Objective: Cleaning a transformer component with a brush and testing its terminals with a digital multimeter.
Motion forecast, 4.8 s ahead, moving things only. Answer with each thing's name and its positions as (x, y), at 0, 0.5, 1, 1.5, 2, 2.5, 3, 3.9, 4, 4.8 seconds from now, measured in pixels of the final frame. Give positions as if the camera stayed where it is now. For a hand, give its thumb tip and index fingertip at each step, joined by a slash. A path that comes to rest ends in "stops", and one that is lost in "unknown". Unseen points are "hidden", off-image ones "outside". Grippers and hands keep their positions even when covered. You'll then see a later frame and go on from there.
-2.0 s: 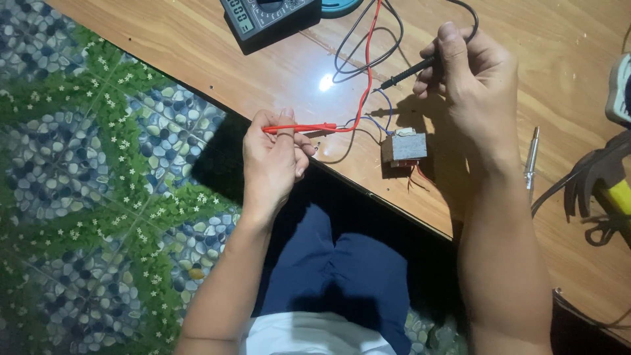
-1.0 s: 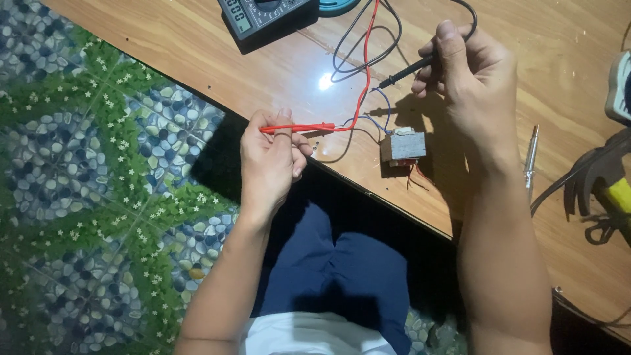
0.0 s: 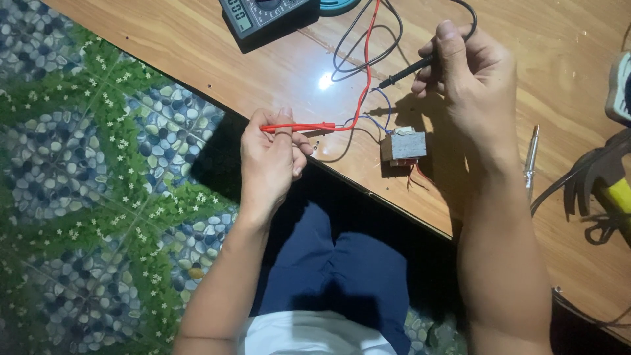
black multimeter probe: (408, 70) (409, 70) (408, 72) (407, 74) (406, 74) (406, 76) (405, 73) (415, 53) (415, 55) (412, 62)
left hand: (283, 108)/(285, 127) (283, 109)/(286, 127) (283, 112)/(286, 126) (283, 112)/(286, 128) (283, 112)/(285, 129) (281, 113)/(285, 129) (283, 111)/(288, 128) (283, 96)/(291, 110) (284, 95)/(291, 110) (284, 103)/(290, 116)
right hand: (443, 30)/(427, 50) (444, 30)/(426, 51) (440, 34)/(424, 54) (439, 34)/(422, 55) (438, 35)/(421, 56) (440, 38)/(422, 55) (436, 35)/(420, 55) (456, 4)/(435, 33) (458, 5)/(436, 35) (458, 14)/(436, 42)

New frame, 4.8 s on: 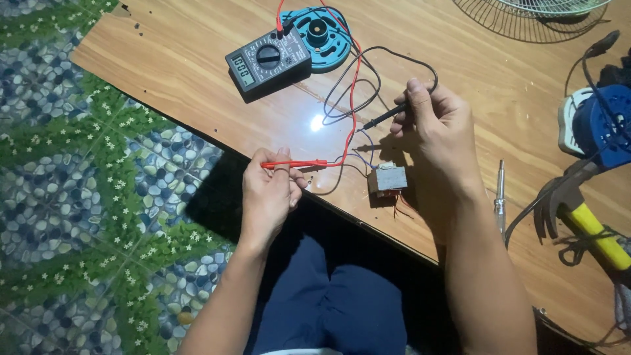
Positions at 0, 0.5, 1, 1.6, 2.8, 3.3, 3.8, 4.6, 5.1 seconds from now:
red multimeter probe: (300, 164) (302, 164) (299, 163) (299, 162) (297, 164) (309, 185) (368, 217) (367, 209) (367, 209)
black multimeter probe: (386, 115) (388, 117) (392, 118) (391, 122) (388, 115) (410, 112) (452, 192) (450, 204) (446, 205)
left hand: (283, 147)/(287, 158) (284, 147)/(289, 158) (282, 148)/(287, 159) (282, 147)/(286, 157) (279, 150)/(283, 165) (288, 179)/(291, 178) (357, 213)/(354, 214) (353, 200)/(352, 203) (355, 202)/(353, 205)
right hand: (417, 81)/(404, 101) (419, 83)/(403, 103) (417, 82)/(403, 105) (405, 89)/(393, 115) (411, 85)/(398, 104) (430, 91)/(430, 95) (478, 180)/(474, 182) (474, 194)/(467, 195) (470, 194)/(463, 195)

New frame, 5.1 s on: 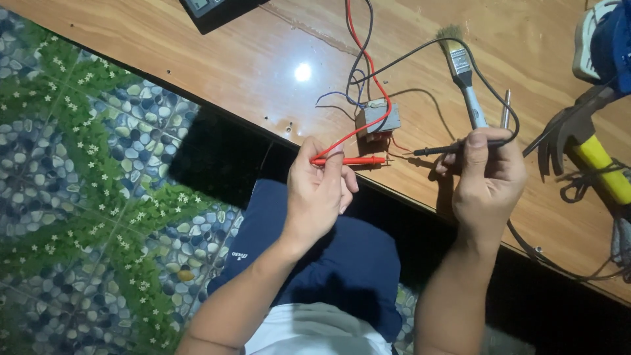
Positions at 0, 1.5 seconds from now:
black multimeter probe: (447, 149) (461, 154)
right hand: (475, 134)/(467, 136) (502, 139)/(491, 145)

